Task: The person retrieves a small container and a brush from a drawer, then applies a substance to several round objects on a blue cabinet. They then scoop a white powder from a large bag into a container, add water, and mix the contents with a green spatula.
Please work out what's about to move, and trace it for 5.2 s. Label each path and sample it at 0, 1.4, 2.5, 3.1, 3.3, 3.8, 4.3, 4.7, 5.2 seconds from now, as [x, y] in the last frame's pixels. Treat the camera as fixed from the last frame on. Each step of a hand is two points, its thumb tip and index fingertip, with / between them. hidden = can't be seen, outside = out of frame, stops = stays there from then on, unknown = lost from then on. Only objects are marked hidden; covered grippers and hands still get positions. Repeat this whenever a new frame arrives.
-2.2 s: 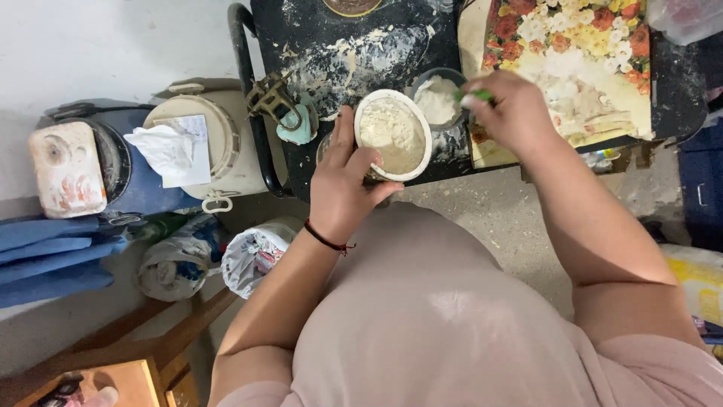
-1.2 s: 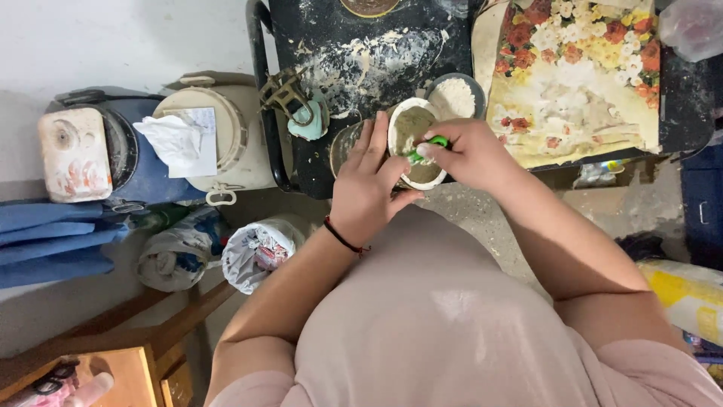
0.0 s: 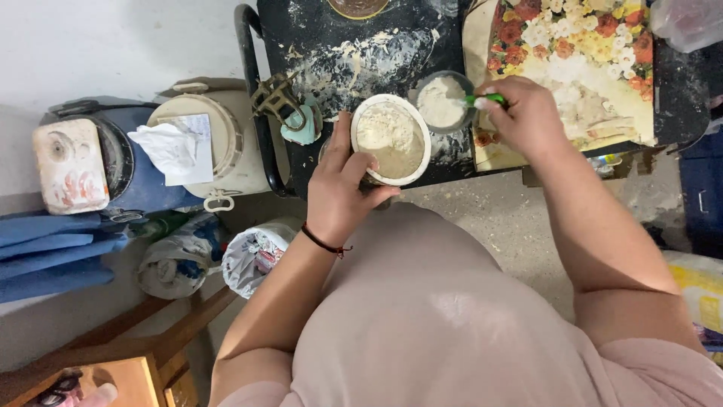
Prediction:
stained white-rimmed powder canister: [382, 141] outside [277, 1] stops
green spatula: [471, 101] [403, 152] stops
small grey mixing bowl: [443, 102] [394, 131] [388, 136] [394, 127] stops
purple plastic bowl: hidden outside outside [468, 36] [463, 83] [451, 115] [442, 112] [443, 108] [444, 106]
left hand: [400, 188]/[368, 168] outside [369, 148]/[358, 128] [364, 125]/[364, 104] [360, 142]/[357, 117] [365, 172]/[361, 141] [367, 177]/[364, 145] stops
right hand: [482, 101]/[479, 93] [432, 137]/[433, 119] outside [470, 91]/[490, 75] [470, 132]/[488, 117] [461, 153]/[479, 143] [459, 149]/[474, 140] stops

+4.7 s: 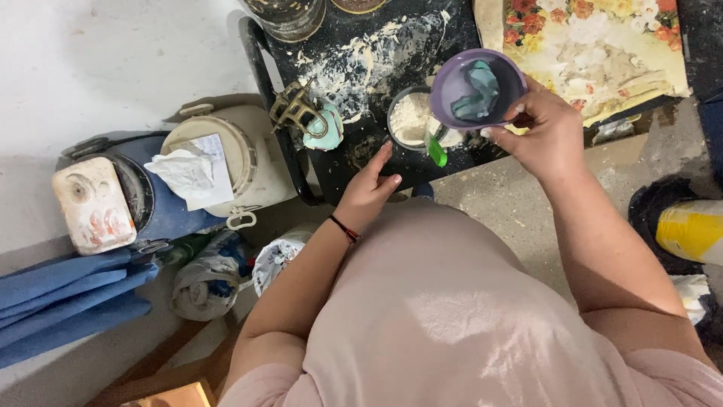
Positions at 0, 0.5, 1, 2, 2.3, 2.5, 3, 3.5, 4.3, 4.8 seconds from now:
green spatula: [433, 145] [433, 145] [433, 145] [433, 145] [433, 148] [455, 115] [439, 133] [436, 122] [442, 99] [440, 97]
purple plastic bowl: [478, 89] [479, 87] [484, 66] outside hidden hidden hidden hidden hidden hidden
left hand: [398, 177]/[388, 142] [398, 177]/[387, 142] [395, 171]/[383, 141] [390, 172]/[371, 139] [428, 153]/[394, 84] [428, 157]/[397, 84] [427, 152]/[401, 87] [428, 150]/[402, 92] [425, 151]/[404, 93] [426, 146]/[406, 95]
right hand: [493, 128]/[510, 119] [495, 127]/[510, 119] [499, 111]/[517, 99] [463, 80]/[456, 59] [419, 153]/[421, 131] [447, 120]/[443, 108] [432, 140]/[424, 128] [431, 130]/[426, 120] [435, 114]/[427, 107] [434, 108]/[427, 105]

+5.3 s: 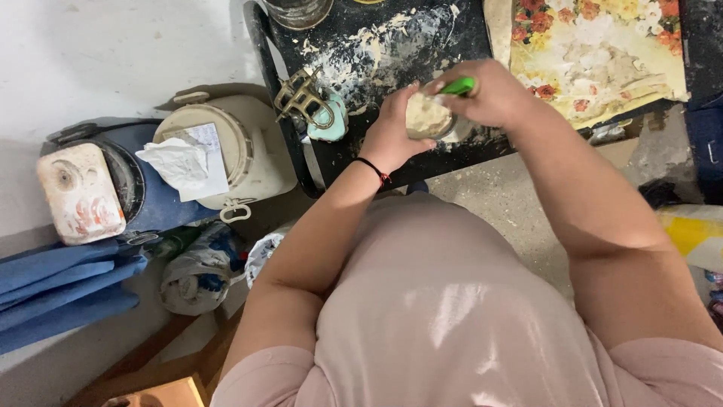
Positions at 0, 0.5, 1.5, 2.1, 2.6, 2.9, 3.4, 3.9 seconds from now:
green spatula: [448, 89] [444, 99] [444, 113] [440, 108] [439, 112] [457, 120] [457, 121] [449, 129]
right hand: [442, 97]/[433, 84] [439, 107]/[426, 96] [440, 123]/[432, 118] [438, 114]/[429, 99] [432, 117]/[425, 101] [449, 125]/[442, 113] [447, 124]/[443, 126] [443, 133]/[437, 129]

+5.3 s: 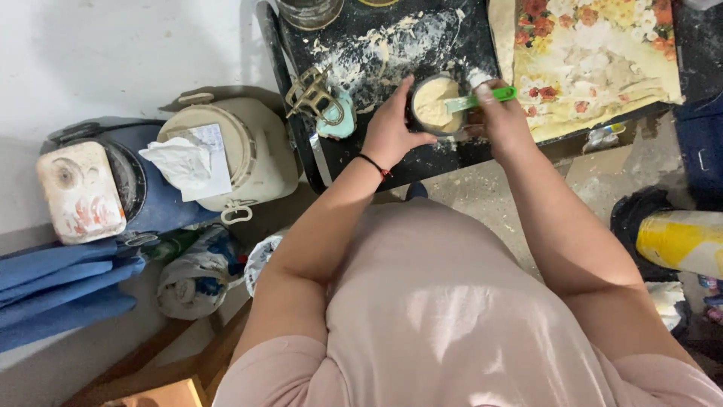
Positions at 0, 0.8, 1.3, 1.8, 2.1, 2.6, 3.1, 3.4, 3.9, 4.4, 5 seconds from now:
green spatula: [472, 101] [464, 72] [481, 62] [453, 87] [436, 94] [471, 120] [537, 109] [543, 100] [522, 62] [522, 69] [521, 79]
small grey mixing bowl: [438, 105] [459, 109] [451, 94] [434, 104] [427, 112] [453, 103] [495, 113] [501, 103] [495, 86] [486, 89] [496, 98]
left hand: [437, 141]/[412, 77] [438, 87]/[451, 72] [421, 75]/[445, 58] [398, 86]/[427, 76] [394, 93]/[421, 81] [422, 92]/[443, 81] [459, 109]/[475, 92] [466, 98]/[481, 84] [460, 77]/[480, 59] [459, 79]/[479, 60] [463, 87]/[483, 74]
right hand: [479, 87]/[475, 93] [496, 47]/[491, 58] [538, 60]/[513, 56] [468, 106]/[494, 112] [462, 120]/[476, 122] [522, 123]/[521, 131] [590, 124]/[573, 122] [597, 125]/[594, 117] [558, 84]/[572, 84] [569, 98]/[563, 92] [568, 94]/[573, 95]

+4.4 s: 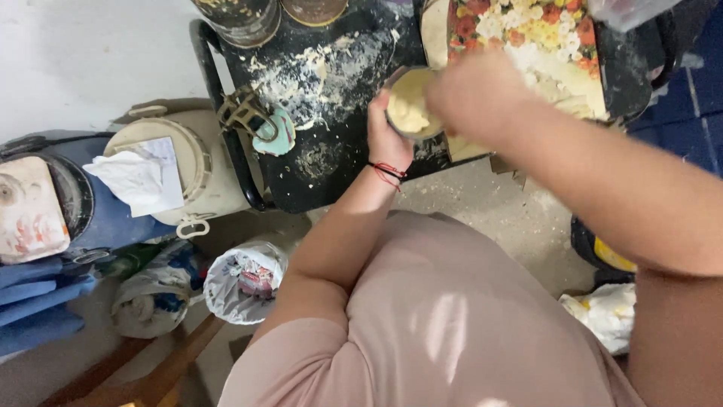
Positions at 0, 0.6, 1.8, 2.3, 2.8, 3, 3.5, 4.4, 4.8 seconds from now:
green spatula: [436, 85] [435, 94] hidden hidden [441, 96] hidden hidden [492, 105] [474, 125]
small grey mixing bowl: [413, 103] [425, 111] [426, 112] [424, 114] [427, 115] [422, 111] [418, 111] [410, 104] [408, 106]
left hand: [385, 93]/[406, 74] [392, 100]/[413, 88] [392, 98]/[415, 87] [391, 99]/[416, 85] [392, 100]/[415, 88] [391, 101]/[412, 90] [390, 93]/[405, 83] [374, 85]/[398, 77] [374, 85]/[396, 81]
right hand: [480, 113]/[474, 107] [477, 109]/[483, 110] [496, 141]/[492, 122] [502, 130]/[492, 116] [501, 122]/[482, 106] [485, 126]/[485, 126] [471, 112]/[482, 127] [523, 117]/[515, 105] [502, 131]/[498, 144]

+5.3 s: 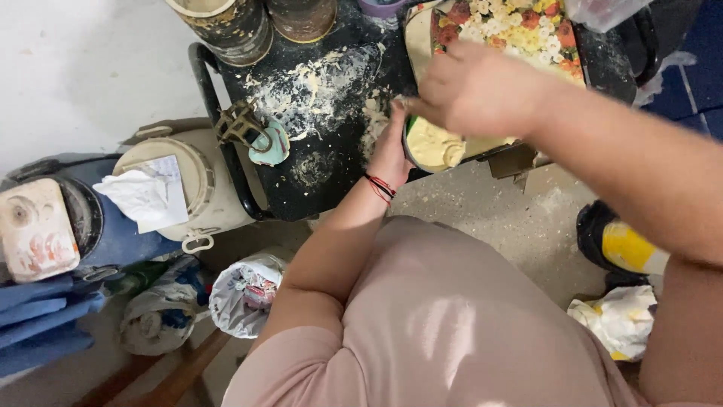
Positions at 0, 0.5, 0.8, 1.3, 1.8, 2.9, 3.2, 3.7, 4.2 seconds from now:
green spatula: [411, 120] [414, 120] hidden hidden hidden [456, 123] [452, 143] [431, 119] [406, 116]
small grey mixing bowl: [435, 141] [398, 107] [400, 113] [408, 114] [411, 115] [399, 129] [391, 132] [382, 125] [388, 135]
left hand: [395, 102]/[431, 106] [376, 102]/[375, 80] [368, 104]/[381, 85] [374, 106]/[392, 87] [376, 107]/[393, 88] [363, 109]/[385, 99] [355, 116]/[372, 109] [353, 127]/[358, 110] [375, 162]/[356, 139]
right hand: [429, 111]/[429, 106] [421, 123]/[453, 131] [460, 120]/[450, 115] [483, 131]/[475, 128] [484, 122]/[462, 99] [482, 140]/[476, 130] [476, 149]/[475, 154] [440, 131]/[426, 138] [416, 129]/[416, 120]

